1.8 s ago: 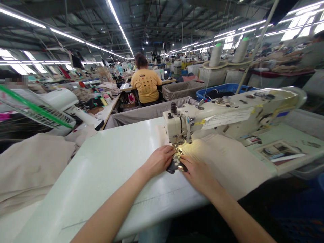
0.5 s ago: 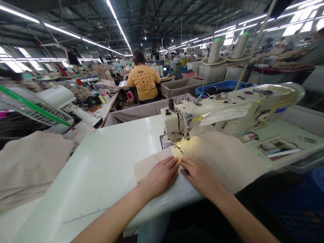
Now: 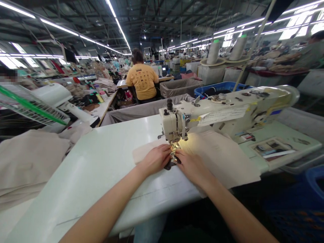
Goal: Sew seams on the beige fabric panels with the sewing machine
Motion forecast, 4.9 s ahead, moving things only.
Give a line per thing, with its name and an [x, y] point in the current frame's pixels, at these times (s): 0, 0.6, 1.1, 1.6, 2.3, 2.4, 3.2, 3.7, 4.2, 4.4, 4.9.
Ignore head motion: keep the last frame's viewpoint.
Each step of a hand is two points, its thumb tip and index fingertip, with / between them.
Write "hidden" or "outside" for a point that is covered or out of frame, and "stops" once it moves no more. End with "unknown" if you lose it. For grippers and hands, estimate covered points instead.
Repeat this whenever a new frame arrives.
small beige fabric panel: [152, 152] [151, 149] [151, 148] [150, 149] [147, 184] [161, 184] [151, 170] [152, 160] stops
dark thread snips: [178, 160] [179, 162] [179, 162] [188, 160] [188, 171] [189, 170] [184, 176] [182, 167] [182, 165] [182, 165] [182, 169]
left hand: [172, 155]/[174, 155] [170, 153]/[175, 149] [169, 153]/[174, 149] [169, 154]/[173, 148] [155, 164]/[160, 163] [150, 162]/[150, 162] [172, 169]/[175, 162] [175, 160]/[175, 154] [175, 160]/[175, 153] [175, 159]/[175, 153] [175, 171]/[178, 168]
right hand: [176, 161]/[174, 157] [177, 162]/[173, 158] [178, 162]/[173, 158] [187, 159]/[181, 156] [184, 169]/[179, 167] [186, 168]/[180, 164] [190, 177]/[176, 173] [185, 167]/[175, 163] [185, 166]/[175, 162] [185, 165]/[174, 161] [187, 170]/[175, 163]

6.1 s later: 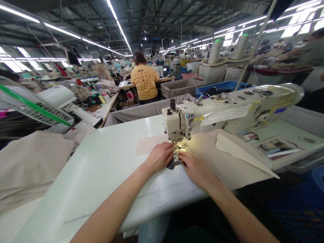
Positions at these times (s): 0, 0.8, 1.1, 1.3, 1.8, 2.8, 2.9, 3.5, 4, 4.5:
small beige fabric panel: [153, 144] [153, 145] [150, 150] [170, 179] [179, 182] [177, 173] [176, 171] [173, 158] [173, 158] [166, 161]
dark thread snips: [184, 163] [182, 162] [182, 162] [183, 161] [184, 162] [188, 174] [187, 173] [193, 159] stops
left hand: [173, 153]/[177, 149] [172, 153]/[175, 146] [171, 151]/[173, 146] [169, 154]/[170, 156] [176, 158]/[177, 155] [180, 178]/[183, 173] [180, 178]/[183, 172] [175, 163]/[178, 159] [175, 165]/[178, 158] [172, 178]/[174, 166]
right hand: [185, 162]/[176, 157] [185, 162]/[176, 157] [184, 162]/[176, 157] [181, 162]/[177, 159] [181, 164]/[177, 158] [188, 175]/[181, 168] [188, 174]/[180, 167] [189, 158]/[184, 156] [188, 159]/[184, 159] [188, 160]/[184, 160]

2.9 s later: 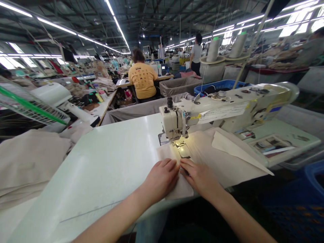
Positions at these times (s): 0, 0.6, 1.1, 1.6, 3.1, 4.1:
small beige fabric panel: [174, 169] [171, 157] [171, 157] [164, 160] [190, 175] [164, 173]
dark thread snips: [185, 171] [190, 158] [188, 159] [190, 160] [217, 166] [199, 185]
left hand: [177, 176]/[180, 171] [172, 161]/[176, 158] [172, 164]/[176, 156] [169, 177]/[172, 165] [171, 188]/[168, 164] [147, 194]/[154, 194]
right hand: [185, 173]/[178, 166] [186, 157]/[181, 155] [185, 158]/[182, 158] [185, 159]/[182, 158] [197, 160]/[195, 169] [192, 187]/[183, 188]

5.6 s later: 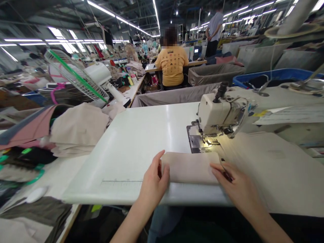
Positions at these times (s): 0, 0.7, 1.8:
left hand: [166, 166]/[163, 153] [168, 168]/[173, 168] [167, 166]/[173, 165]

